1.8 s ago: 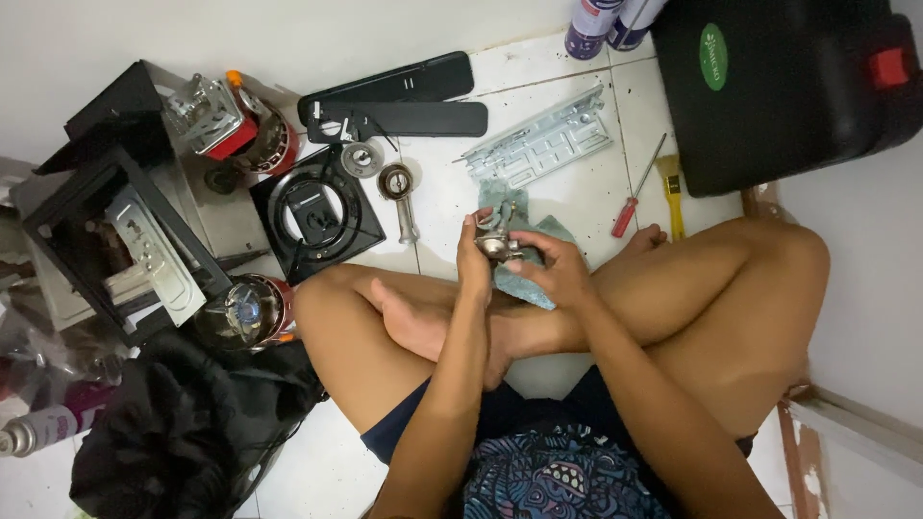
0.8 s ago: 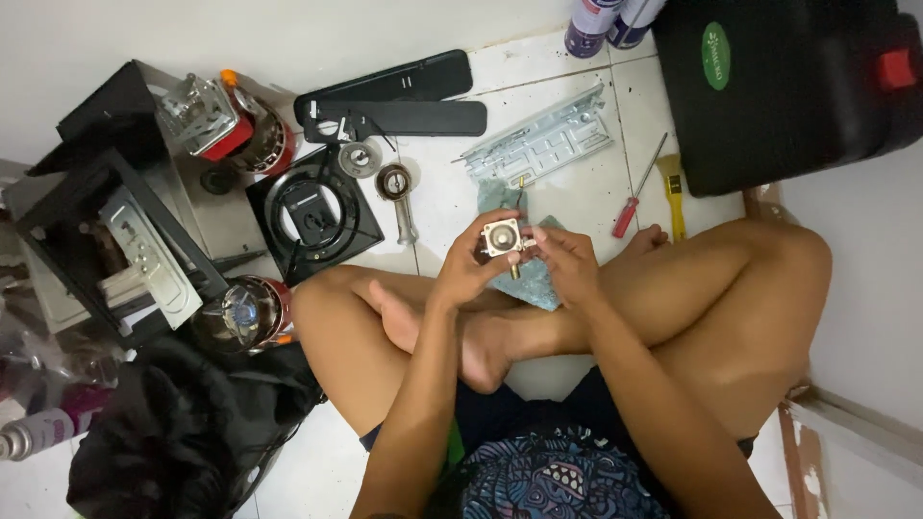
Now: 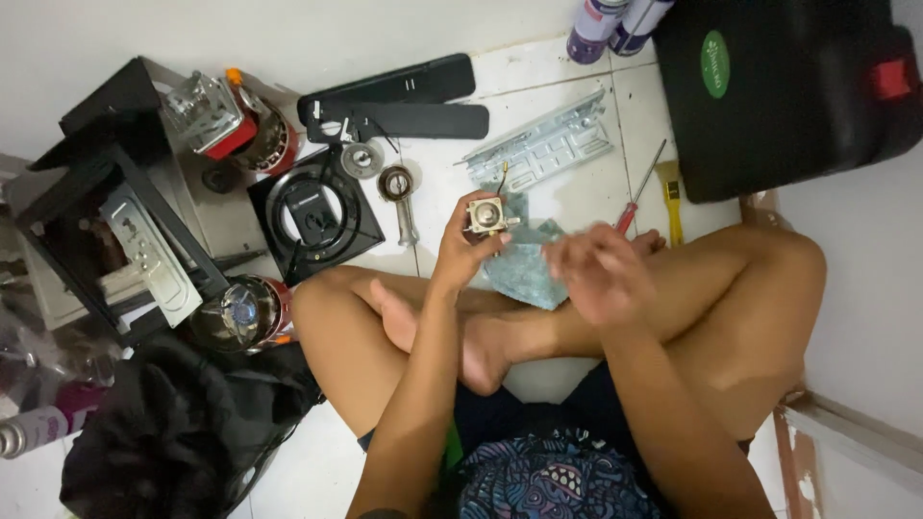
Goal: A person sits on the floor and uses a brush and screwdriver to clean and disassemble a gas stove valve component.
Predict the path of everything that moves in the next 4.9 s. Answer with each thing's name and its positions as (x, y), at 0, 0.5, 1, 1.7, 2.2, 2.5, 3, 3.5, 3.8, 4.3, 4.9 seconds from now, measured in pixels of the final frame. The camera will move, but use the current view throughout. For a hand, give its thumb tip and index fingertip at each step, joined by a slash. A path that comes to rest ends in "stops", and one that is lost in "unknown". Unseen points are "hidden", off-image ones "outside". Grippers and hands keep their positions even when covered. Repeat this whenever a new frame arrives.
metal gas stove valve: (486, 215) (480, 190) (478, 189) (512, 201) (523, 201) (516, 200) (494, 196) (483, 195) (482, 188) (483, 193) (480, 184)
red-handled screwdriver: (640, 192) (640, 192) (640, 192) (640, 192) (640, 192) (640, 192) (640, 192) (637, 197) (623, 193) (529, 261) (534, 250)
left hand: (513, 235)/(492, 194) (502, 206)/(482, 171) (503, 203)/(481, 170) (501, 214)/(510, 172) (512, 219)/(520, 177) (533, 240)/(516, 181) (510, 220)/(495, 177) (494, 217)/(474, 174) (480, 205)/(471, 171) (454, 201)/(472, 166) (460, 216)/(469, 166)
right hand: (598, 253)/(577, 244) (725, 339)/(701, 320) (672, 301)/(658, 282) (494, 227)/(519, 185) (528, 205)/(523, 189) (540, 198)/(519, 215) (590, 201)/(608, 195) (625, 225)/(623, 235) (615, 215)/(624, 220) (549, 289)/(555, 273) (558, 281)/(558, 278)

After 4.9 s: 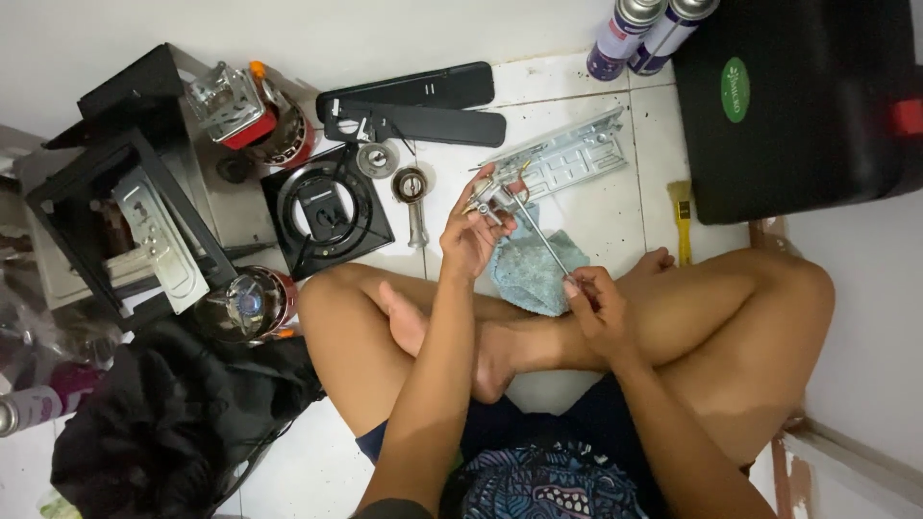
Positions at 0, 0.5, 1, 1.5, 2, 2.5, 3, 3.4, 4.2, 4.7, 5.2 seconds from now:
metal gas stove valve: (496, 185) (491, 192) (494, 185) (491, 185) (492, 188) (477, 195) (477, 196) (476, 192) (458, 205) (482, 194) (482, 194)
red-handled screwdriver: (552, 255) (550, 258) (549, 255) (546, 255) (553, 261) (572, 250) (566, 252) (559, 255) (557, 257) (555, 258) (542, 267)
left hand: (474, 216)/(486, 166) (498, 210)/(490, 175) (506, 204)/(489, 171) (508, 202)/(479, 166) (499, 198)/(484, 169) (452, 189)/(497, 170) (450, 188)/(494, 169) (456, 192)/(493, 171) (441, 207)/(486, 199) (470, 205)/(489, 171) (473, 199)/(485, 168)
right hand: (568, 287)/(568, 284) (565, 286)/(560, 283) (568, 282)/(562, 280) (566, 284)/(560, 279) (573, 291)/(566, 287) (589, 281)/(580, 278) (582, 281)/(573, 276) (574, 283)/(569, 279) (571, 286)/(566, 283) (567, 286)/(565, 283) (560, 292)/(552, 291)

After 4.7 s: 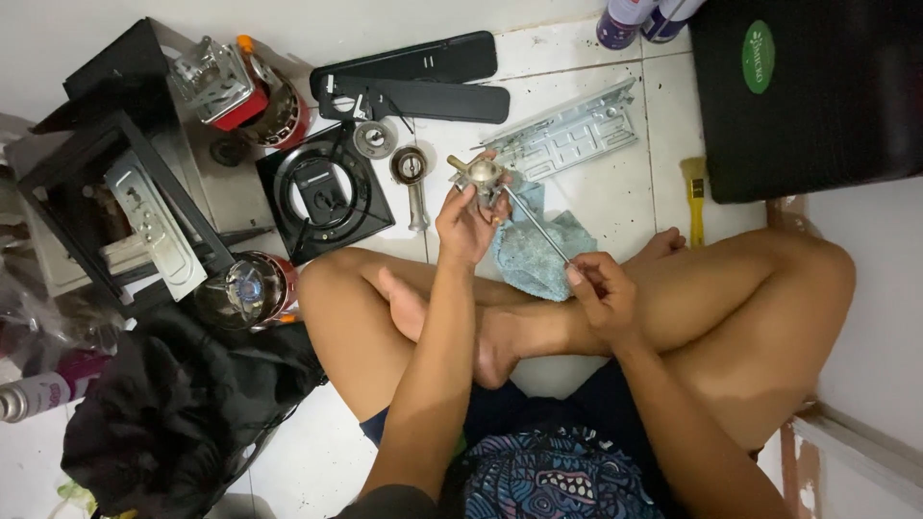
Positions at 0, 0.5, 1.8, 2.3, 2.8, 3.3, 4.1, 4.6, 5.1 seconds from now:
left hand: (469, 188)/(489, 152) (472, 182)/(485, 148) (464, 178)/(481, 149) (469, 178)/(483, 149) (484, 181)/(488, 146) (488, 179)/(491, 147) (487, 171)/(491, 147) stops
right hand: (570, 271)/(568, 268) (562, 277)/(555, 277) (566, 276)/(558, 277) (567, 274)/(557, 276) (571, 257)/(575, 291) (570, 265)/(563, 289) stops

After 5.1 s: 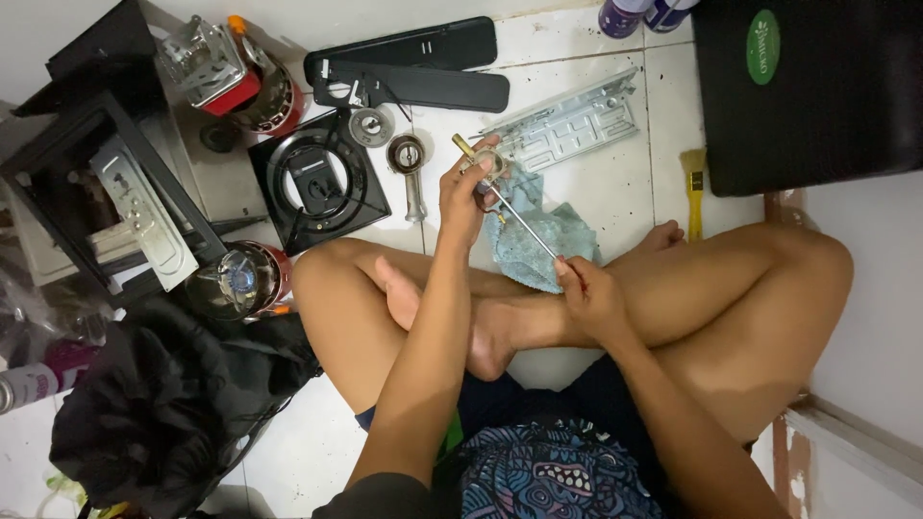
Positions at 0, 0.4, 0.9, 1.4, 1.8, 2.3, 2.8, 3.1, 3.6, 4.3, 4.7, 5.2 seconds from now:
red-handled screwdriver: (542, 244) (542, 245) (543, 245) (556, 248) (568, 245) (565, 243) (562, 240) (563, 239) (562, 237) (542, 245) stops
left hand: (486, 162)/(492, 139) (487, 162)/(491, 140) (488, 160)/(491, 140) (511, 178)/(494, 134) (513, 183)/(502, 137) (510, 181)/(507, 141) (508, 197)/(513, 148) (502, 197)/(511, 149) (497, 185)/(508, 148) (498, 160)/(503, 155) stops
right hand: (560, 266)/(560, 285) (557, 266)/(558, 285) (554, 267)/(558, 284) (566, 261)/(568, 283) (588, 252)/(589, 283) (589, 244)/(574, 276) (586, 240)/(580, 276) (587, 239)/(580, 274) (583, 240)/(577, 271) (556, 266)/(558, 281) (543, 265)/(555, 281) (549, 270)/(555, 290)

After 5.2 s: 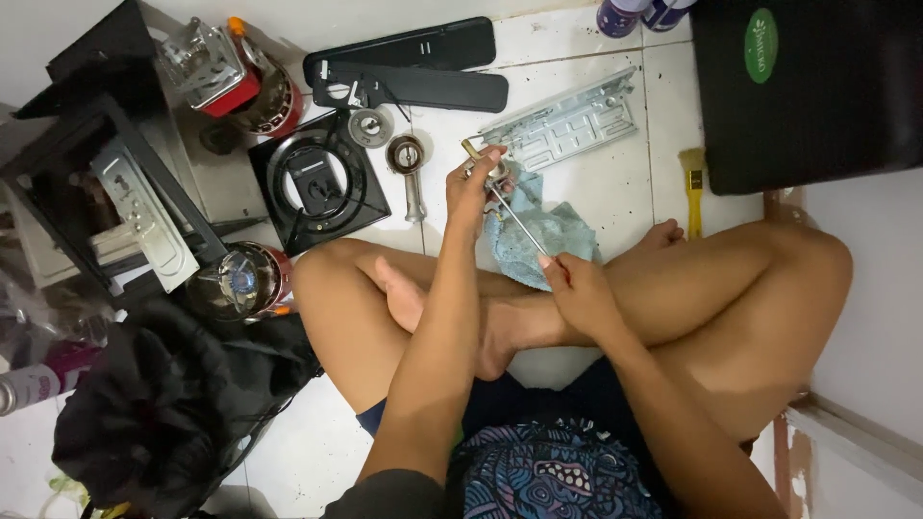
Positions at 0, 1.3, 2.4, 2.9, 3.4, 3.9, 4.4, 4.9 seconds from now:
metal gas stove valve: (490, 169) (480, 176) (503, 179) (499, 176) (476, 171) (497, 182) (503, 181) (508, 182)
red-handled screwdriver: (537, 244) (555, 234) (568, 229) (561, 235) (545, 240) (534, 174) (555, 176) (551, 179)
left hand: (497, 153)/(501, 151) (441, 146)/(507, 158) (517, 172)/(519, 157) (480, 155)/(505, 167) (439, 148)/(500, 151) (471, 150)/(512, 173) (475, 150)/(516, 167) (484, 149)/(516, 175)
right hand: (548, 267)/(554, 287) (558, 261)/(562, 276) (564, 254)/(569, 270) (557, 261)/(563, 271) (544, 272)/(550, 274) (530, 214)/(530, 188) (537, 215)/(539, 198) (532, 220)/(534, 195)

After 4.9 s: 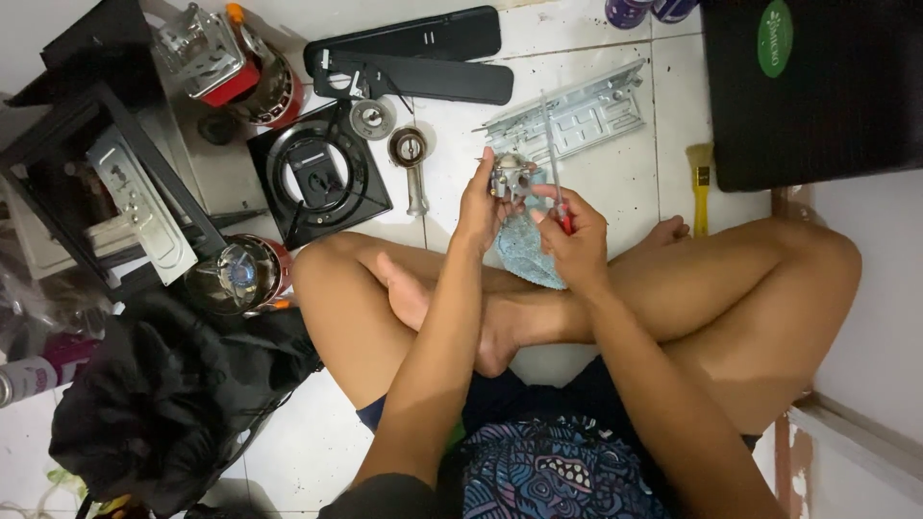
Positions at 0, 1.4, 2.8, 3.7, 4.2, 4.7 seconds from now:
metal gas stove valve: (511, 176) (523, 187) (514, 192) (521, 179) (512, 188) (471, 139)
red-handled screwdriver: (555, 173) (554, 165) (535, 165) (552, 165) (534, 178) (529, 222)
left hand: (487, 142)/(519, 169) (512, 149)/(531, 183) (503, 155)/(523, 187) (506, 150)/(525, 181) (523, 166)/(514, 181) (474, 134)/(477, 148)
right hand: (535, 215)/(537, 190) (541, 196)/(548, 186) (536, 199)/(537, 189) (536, 195)/(543, 187) (524, 208)/(532, 197) (536, 245)/(531, 247)

